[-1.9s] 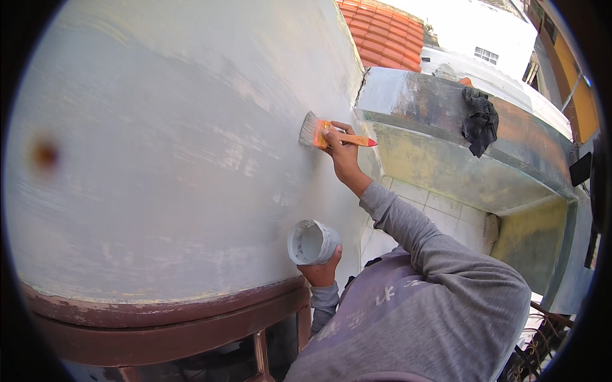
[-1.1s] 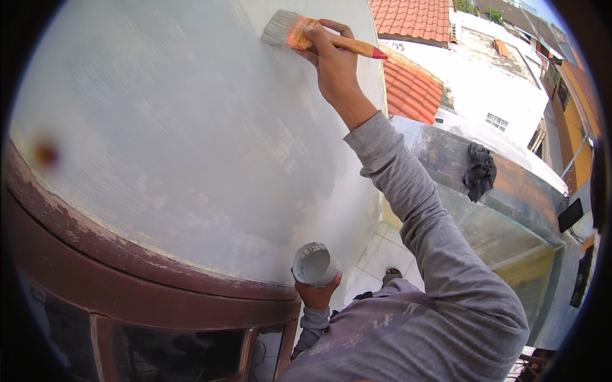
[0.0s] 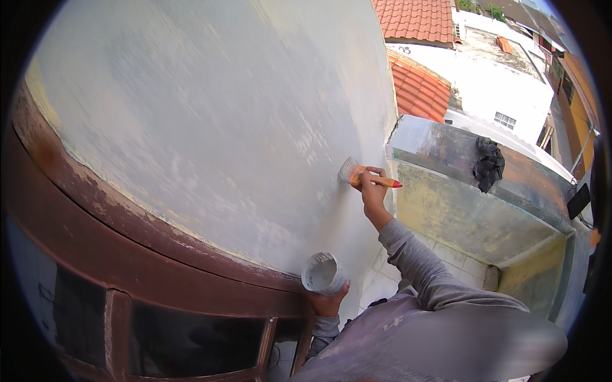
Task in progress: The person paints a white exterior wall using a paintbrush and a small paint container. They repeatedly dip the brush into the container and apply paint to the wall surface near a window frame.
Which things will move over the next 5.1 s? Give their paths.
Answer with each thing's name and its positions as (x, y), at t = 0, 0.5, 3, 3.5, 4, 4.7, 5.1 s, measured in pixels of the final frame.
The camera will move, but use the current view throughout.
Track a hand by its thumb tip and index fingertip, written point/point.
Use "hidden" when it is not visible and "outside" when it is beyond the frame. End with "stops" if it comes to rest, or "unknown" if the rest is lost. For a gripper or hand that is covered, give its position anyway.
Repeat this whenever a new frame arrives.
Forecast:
orange paintbrush with red tip: (361, 176) (291, 67) (331, 220) (299, 226) (276, 231) (271, 236) (329, 256)
small plastic paint container: (323, 274) (327, 279) (335, 306) (334, 309) (331, 311) (324, 314) (330, 314)
left hand: (350, 282)/(316, 265) (354, 287)/(324, 268) (361, 310)/(328, 295) (357, 312)/(325, 300) (355, 315)/(323, 302) (350, 318)/(318, 306) (355, 317)/(324, 304)
right hand: (360, 172)/(367, 169) (286, 58)/(298, 53) (330, 219)/(336, 218) (298, 229)/(307, 223) (271, 233)/(280, 225) (263, 236)/(271, 234) (325, 254)/(330, 250)

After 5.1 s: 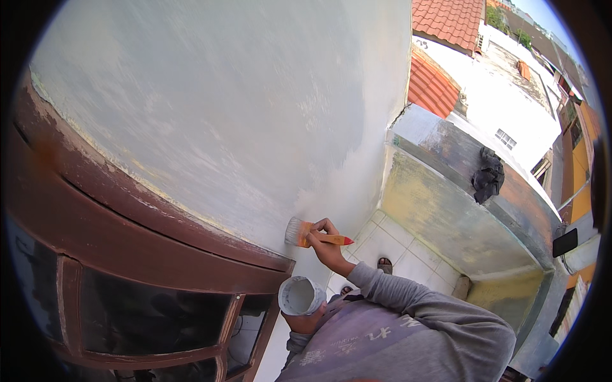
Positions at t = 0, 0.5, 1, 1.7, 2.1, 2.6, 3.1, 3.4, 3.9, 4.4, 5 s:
orange paintbrush with red tip: (309, 235) (302, 148) (385, 192) (395, 172) (365, 193) (347, 213) (345, 198) (361, 174) (375, 161) (380, 160) outside
small plastic paint container: (300, 297) (306, 281) (337, 248) (382, 208) (363, 215) (354, 229) (345, 231) (350, 221) (355, 210) (347, 210) (347, 207)
left hand: (325, 304)/(295, 285) (330, 289)/(302, 269) (358, 262)/(331, 240) (399, 217)/(367, 192) (383, 221)/(345, 202) (373, 232)/(332, 219) (366, 234)/(326, 218) (371, 227)/(333, 208) (376, 220)/(337, 199) (370, 221)/(332, 203) (371, 216)/(335, 200)
right hand: (305, 231)/(312, 228) (297, 148)/(309, 143) (385, 188)/(388, 182) (395, 188)/(387, 179) (367, 204)/(364, 198) (350, 223)/(351, 215) (343, 212)/(338, 206) (357, 180)/(355, 171) (370, 156)/(367, 153) (383, 150)/(379, 152) outside

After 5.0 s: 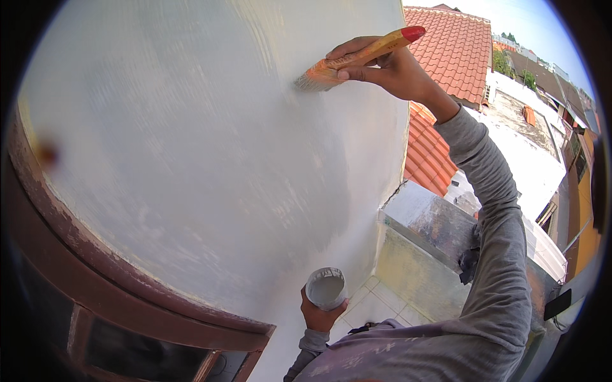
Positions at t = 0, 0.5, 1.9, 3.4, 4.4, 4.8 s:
orange paintbrush with red tip: (337, 67) hidden (335, 156) (336, 162) (310, 62) (353, 235)
small plastic paint container: (326, 288) (327, 284) (319, 289) (310, 296) (326, 288) (317, 291)
left hand: (348, 299)/(316, 281) (349, 294)/(316, 279) (338, 299)/(312, 282) (330, 309)/(314, 291) (345, 296)/(316, 283) (335, 303)/(313, 286)
right hand: (341, 77)/(329, 59) outside (339, 162)/(327, 156) (335, 168)/(326, 161) (309, 68)/(301, 60) (352, 241)/(350, 233)

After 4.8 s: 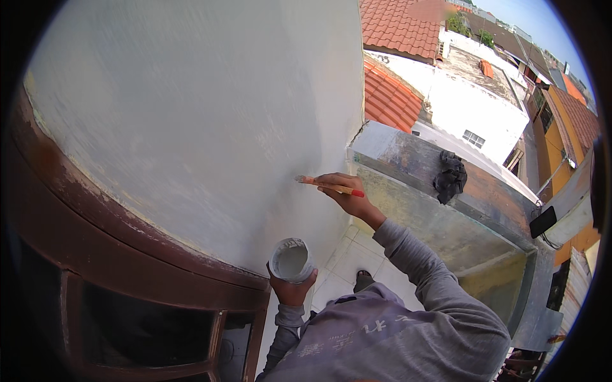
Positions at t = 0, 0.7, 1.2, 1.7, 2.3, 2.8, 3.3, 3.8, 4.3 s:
orange paintbrush with red tip: (323, 184) (411, 264) (402, 248) (335, 294) (301, 324) (308, 295) (339, 272) (347, 264) (351, 250)
small plastic paint container: (292, 261) (322, 266) (346, 279) (330, 301) (313, 323) (311, 298) (331, 281) (344, 268) (347, 258)
left hand: (316, 272)/(286, 255) (342, 279)/(315, 258) (364, 288)/(332, 269) (352, 306)/(316, 294) (333, 316)/(301, 307) (332, 304)/(301, 286) (347, 292)/(318, 266) (359, 281)/(334, 254) (366, 269)/(337, 244)
right hand: (323, 191)/(319, 182) (414, 263)/(411, 257) (403, 247)/(406, 231) (348, 307)/(328, 302) (312, 325)/(309, 318) (311, 306)/(303, 298) (338, 282)/(327, 270) (350, 277)/(342, 265) (353, 262)/(343, 251)

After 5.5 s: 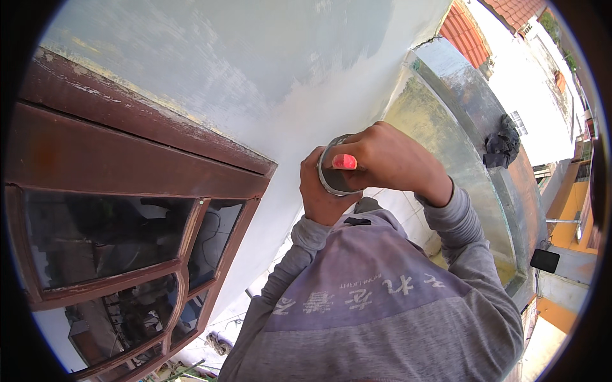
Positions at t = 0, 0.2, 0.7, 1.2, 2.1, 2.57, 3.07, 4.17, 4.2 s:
orange paintbrush with red tip: (342, 162) (335, 157) (339, 159) (412, 154) (461, 159) (456, 139) (446, 133) (382, 141) (380, 140)
small plastic paint container: (338, 167) (330, 169) (332, 169) (365, 166) (412, 158) (404, 156) (388, 152) (341, 174) (339, 173)
left hand: (359, 184)/(323, 148) (351, 185)/(314, 150) (350, 186)/(315, 150) (374, 189)/(351, 145) (420, 182)/(409, 138) (413, 178)/(395, 136) (401, 171)/(376, 134) (363, 186)/(320, 165) (361, 187)/(318, 166)
right hand: (344, 174)/(345, 165) (336, 176)/(340, 167) (339, 177)/(335, 163) (409, 160)/(411, 141) (451, 170)/(454, 150) (452, 146)/(453, 130) (448, 133)/(447, 121) (379, 142)/(373, 129) (378, 141)/(372, 128)

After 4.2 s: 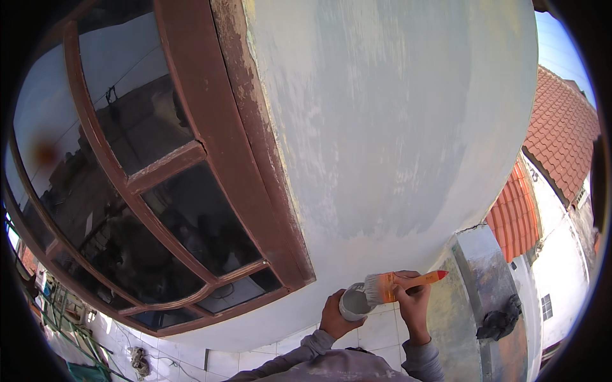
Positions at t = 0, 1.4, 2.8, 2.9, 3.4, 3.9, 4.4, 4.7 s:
orange paintbrush with red tip: (394, 286) (410, 234) (307, 20) (326, 71) outside outside outside (292, 45)
small plastic paint container: (356, 303) (328, 308) (325, 288) (327, 288) (325, 288) (314, 278) (310, 289) (317, 285)
left hand: (366, 319)/(344, 291) (337, 326)/(317, 298) (339, 305)/(311, 280) (339, 306)/(312, 280) (329, 298)/(315, 277) (330, 295)/(303, 275) (321, 306)/(301, 281) (330, 305)/(308, 276)
right hand: (392, 287)/(393, 277) (415, 231)/(416, 219) (319, 26)/(299, 17) (331, 78)/(309, 71) outside unknown

